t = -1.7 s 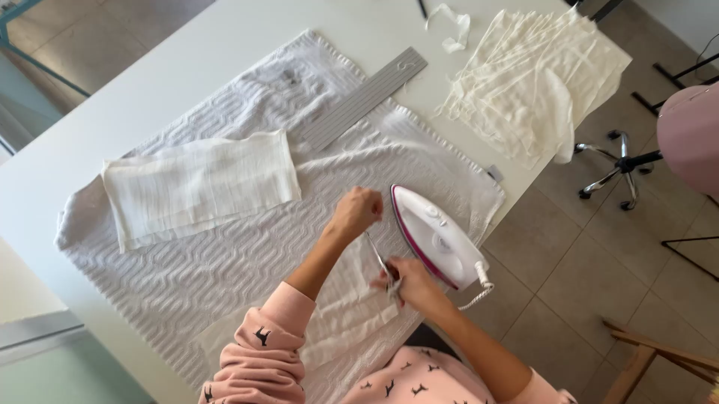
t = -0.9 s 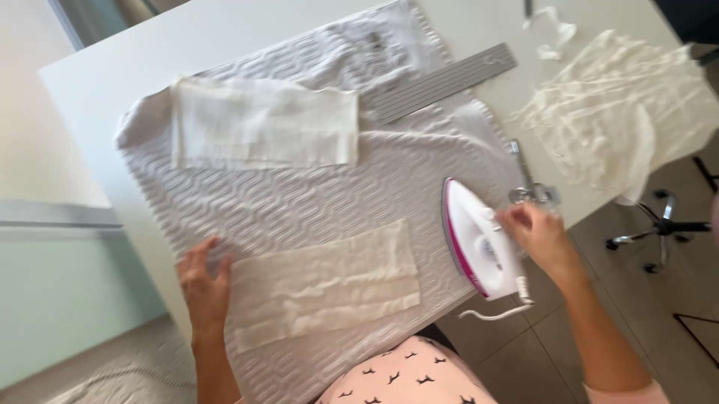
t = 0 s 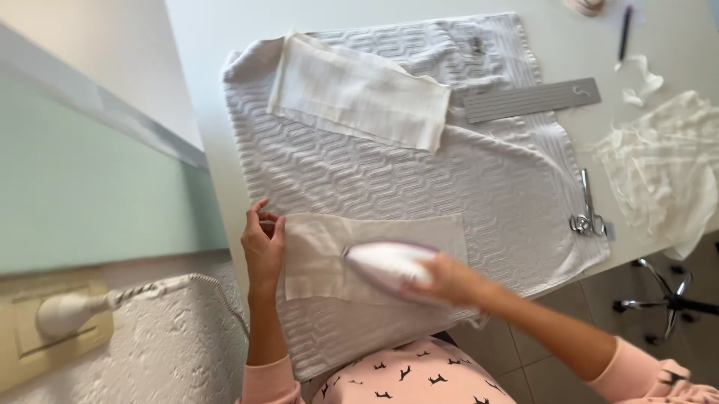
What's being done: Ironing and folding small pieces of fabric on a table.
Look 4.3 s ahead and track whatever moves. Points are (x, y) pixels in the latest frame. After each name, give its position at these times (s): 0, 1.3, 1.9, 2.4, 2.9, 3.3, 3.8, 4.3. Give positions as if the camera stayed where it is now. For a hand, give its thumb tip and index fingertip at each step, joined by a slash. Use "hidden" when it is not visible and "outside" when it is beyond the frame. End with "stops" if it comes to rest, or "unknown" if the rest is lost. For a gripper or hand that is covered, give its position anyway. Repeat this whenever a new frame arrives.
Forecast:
white and magenta iron: (402, 270) (411, 292) (461, 255) (551, 232) (551, 232) (551, 232) (551, 232) (530, 228)
cream rectangular fabric piece: (365, 256) (372, 255) (371, 259) (374, 261) (378, 262) (381, 245) (385, 238) (388, 236)
left hand: (284, 221)/(266, 200) (347, 241)/(330, 213) (346, 241)/(329, 213) (313, 226)/(301, 202) (305, 224)/(297, 222) (304, 203)/(299, 197) (378, 232)/(379, 201) (428, 242)/(435, 211)
right hand: (407, 289)/(411, 277) (409, 311)/(426, 303) (457, 257)/(463, 257) (499, 206)/(505, 200) (453, 223)/(455, 219) (459, 210)/(462, 208) (402, 241)/(424, 208) (539, 232)/(554, 230)

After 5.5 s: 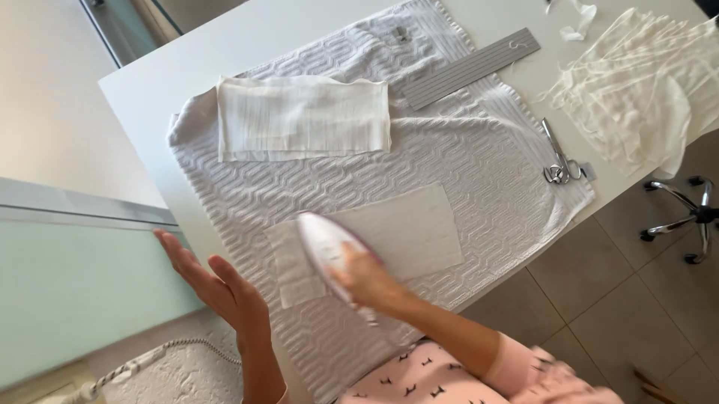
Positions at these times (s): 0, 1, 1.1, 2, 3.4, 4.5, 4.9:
white and magenta iron: (337, 258) (525, 224) (529, 220) (559, 226) (559, 226) (526, 323) (521, 317)
cream rectangular fabric piece: (368, 242) (381, 246) (371, 246) (396, 256) (400, 244) (390, 245) (390, 243)
left hand: (208, 260)/(168, 238) (420, 205)/(423, 183) (425, 206)/(426, 181) (467, 234)/(479, 222) (467, 250)/(488, 245) (454, 256)/(480, 254) (455, 254)/(479, 252)
right hand: (331, 271)/(343, 240) (528, 221)/(538, 223) (526, 215)/(556, 191) (467, 269)/(480, 259) (478, 265)/(479, 262) (530, 335)/(539, 349) (526, 337)/(546, 356)

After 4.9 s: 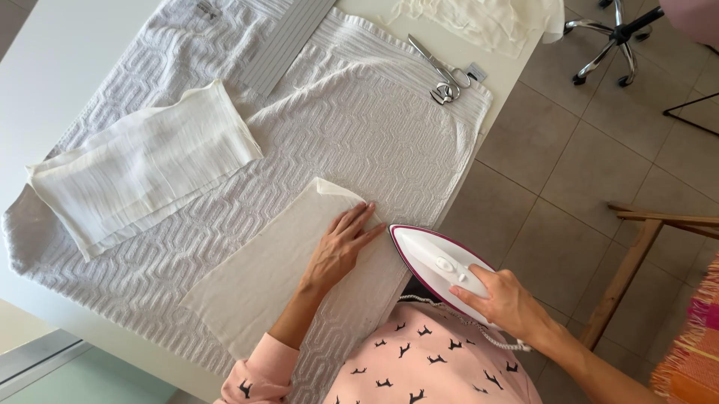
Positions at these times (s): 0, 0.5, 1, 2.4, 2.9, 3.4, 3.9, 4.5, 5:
white and magenta iron: (446, 269) (433, 263) (414, 252) (381, 219) (377, 213) (406, 239) (401, 234) (367, 201) (378, 224)
cream rectangular fabric piece: (286, 272) (285, 270) (292, 270) (292, 268) (286, 277) (283, 275) (284, 272) (279, 283) (277, 290)
left hand: (363, 238)/(384, 224) (357, 218)/(367, 197) (329, 180)/(332, 163) (305, 173)/(316, 160) (309, 195)/(316, 172) (326, 199)/(329, 165) (327, 197)/(323, 160) (309, 201)/(272, 171) (307, 197)/(296, 169)
right hand: (453, 292)/(479, 297) (435, 281)/(462, 290) (419, 266)/(435, 276) (380, 228)/(400, 236) (372, 217)/(396, 226) (405, 251)/(426, 258) (401, 243)/(423, 251) (363, 201)/(387, 208) (374, 227)/(403, 231)

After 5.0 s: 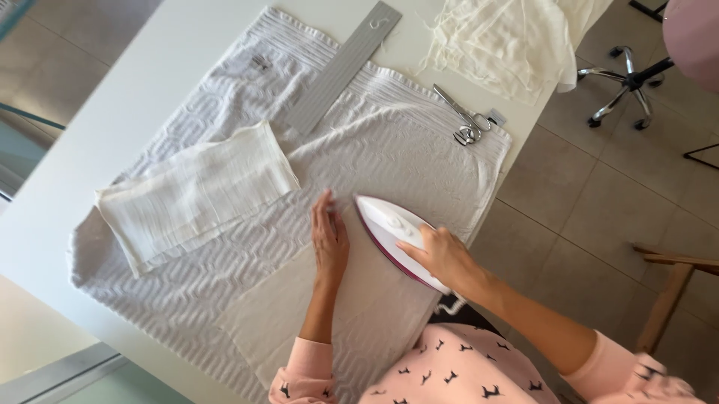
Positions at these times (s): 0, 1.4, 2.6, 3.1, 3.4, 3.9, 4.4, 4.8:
white and magenta iron: (402, 241) (451, 219) (451, 219) (451, 219) (451, 219) (451, 219) (460, 234) (450, 253)
cream rectangular fabric piece: (306, 301) (301, 232) (310, 241) (323, 241) stops
left hand: (337, 216)/(329, 190) (173, 219)/(182, 221) (362, 305)/(364, 298) (397, 306)/(396, 293) (408, 279)/(410, 275) (415, 273)/(409, 277) stops
right hand: (398, 245)/(425, 251) (389, 266)/(363, 258) (392, 268)/(385, 261) (426, 259)/(417, 256) (422, 263)/(421, 259) (466, 171)/(478, 142) (479, 225)/(472, 198) (468, 247)/(455, 228)

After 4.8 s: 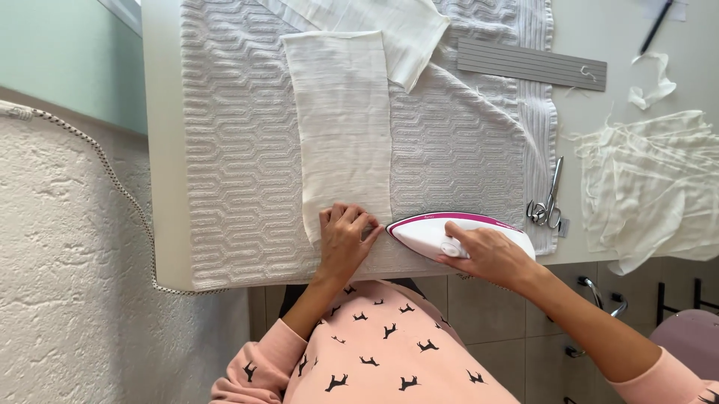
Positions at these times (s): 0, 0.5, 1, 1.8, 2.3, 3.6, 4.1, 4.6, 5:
white and magenta iron: (458, 239) (449, 237) (433, 236) (398, 235) (372, 238) (350, 235) (353, 237) (338, 236) (332, 233)
left hand: (383, 226)/(374, 227) (351, 231)/(345, 230) (319, 236)/(312, 237) (317, 234)/(304, 238) (300, 228)/(290, 226) (243, 212)/(243, 210) stops
right hand: (441, 258)/(448, 239) (435, 256)/(442, 236) (421, 254)/(428, 234) (387, 254)/(393, 233) (363, 258)/(369, 235) (341, 257)/(347, 234) (368, 259)/(372, 237) (345, 259)/(353, 234) (334, 249)/(347, 229)

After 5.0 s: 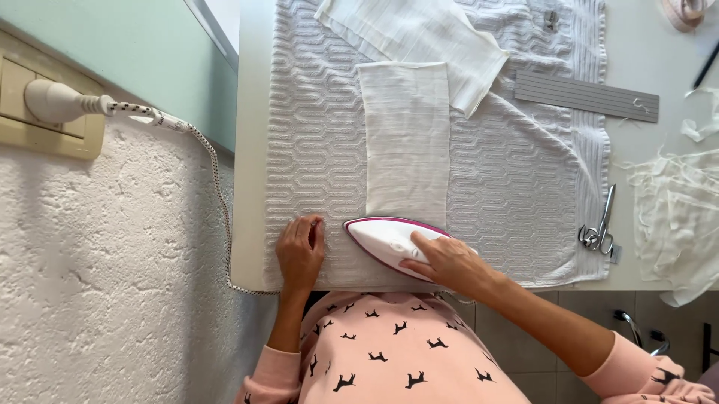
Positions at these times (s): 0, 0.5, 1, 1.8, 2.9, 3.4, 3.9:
white and magenta iron: (407, 248) (451, 255) (478, 260) (529, 237) (558, 235) stops
cream rectangular fabric piece: (407, 150) (407, 150) (407, 150) (394, 164) (404, 42) (416, 21) (416, 21)
cream rectangular fabric piece: (701, 275) (701, 275) (701, 275) (701, 275) (701, 275) (701, 275) (683, 239)
left hand: (320, 225)/(320, 221) (388, 274)/(391, 243) (382, 260)/(380, 226) (411, 55)/(402, 55) outside unknown
right hand: (404, 264)/(414, 245) (449, 268)/(459, 257) (473, 269)/(478, 255) (525, 237)/(536, 231) (480, 62)/(486, 54) (656, 206)/(664, 204) (628, 244)/(632, 246)

